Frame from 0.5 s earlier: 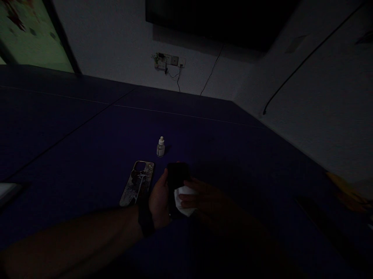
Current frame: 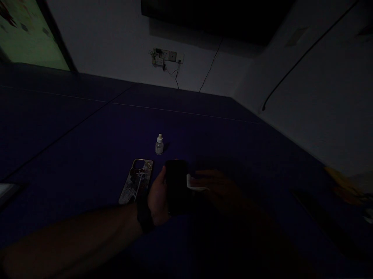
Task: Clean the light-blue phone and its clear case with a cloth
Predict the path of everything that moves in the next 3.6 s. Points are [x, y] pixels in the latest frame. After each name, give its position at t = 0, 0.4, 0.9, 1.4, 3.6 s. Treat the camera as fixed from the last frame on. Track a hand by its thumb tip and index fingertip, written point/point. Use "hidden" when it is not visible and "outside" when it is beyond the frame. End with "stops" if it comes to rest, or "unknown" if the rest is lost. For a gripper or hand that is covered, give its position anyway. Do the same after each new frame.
light-blue smartphone: [178, 187] [177, 187] [176, 187] [180, 189] [172, 178]
white cleaning cloth: [195, 183] [194, 194] [185, 200] [208, 188] [173, 204]
left hand: [170, 165]/[188, 174] [170, 166]/[189, 175] [170, 165]/[190, 175] [172, 168]/[190, 170] [170, 168]/[182, 182]
right hand: [202, 192]/[188, 186] [198, 209]/[184, 205] [196, 208]/[180, 201] [214, 179]/[205, 183] [184, 216]/[170, 207]

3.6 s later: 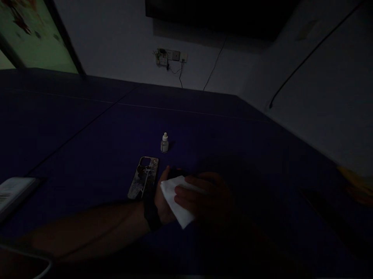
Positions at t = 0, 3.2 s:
light-blue smartphone: [177, 175] [180, 182]
white cleaning cloth: [180, 199] [196, 197]
right hand: [190, 210]/[176, 201] [198, 210]/[187, 196]

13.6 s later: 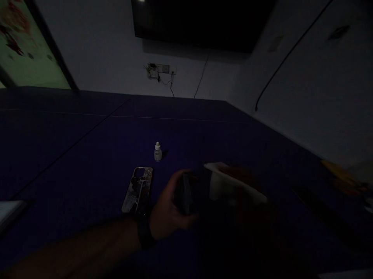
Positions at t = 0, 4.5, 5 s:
light-blue smartphone: [185, 194] [205, 233] [207, 221]
left hand: [204, 216]/[191, 172] [207, 267]/[205, 203] [200, 237]/[218, 220]

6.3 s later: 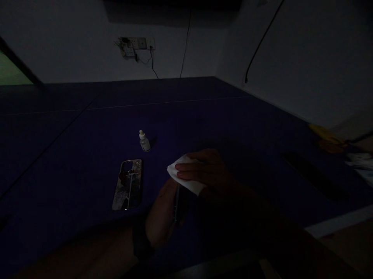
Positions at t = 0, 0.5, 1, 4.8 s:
white cleaning cloth: [186, 174] [187, 162] [182, 184] [176, 203]
left hand: [182, 177]/[186, 186] [182, 179]/[190, 190] [182, 178]/[188, 186] [179, 175]/[188, 179]
right hand: [193, 188]/[174, 172] [194, 183]/[176, 167] [194, 192]/[174, 182] [191, 214]/[170, 200]

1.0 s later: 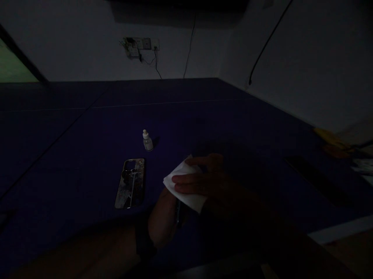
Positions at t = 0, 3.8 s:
white cleaning cloth: [185, 184] [179, 203]
left hand: [185, 178]/[191, 187] [182, 176]/[191, 179]
right hand: [197, 192]/[177, 182] [194, 214]/[173, 200]

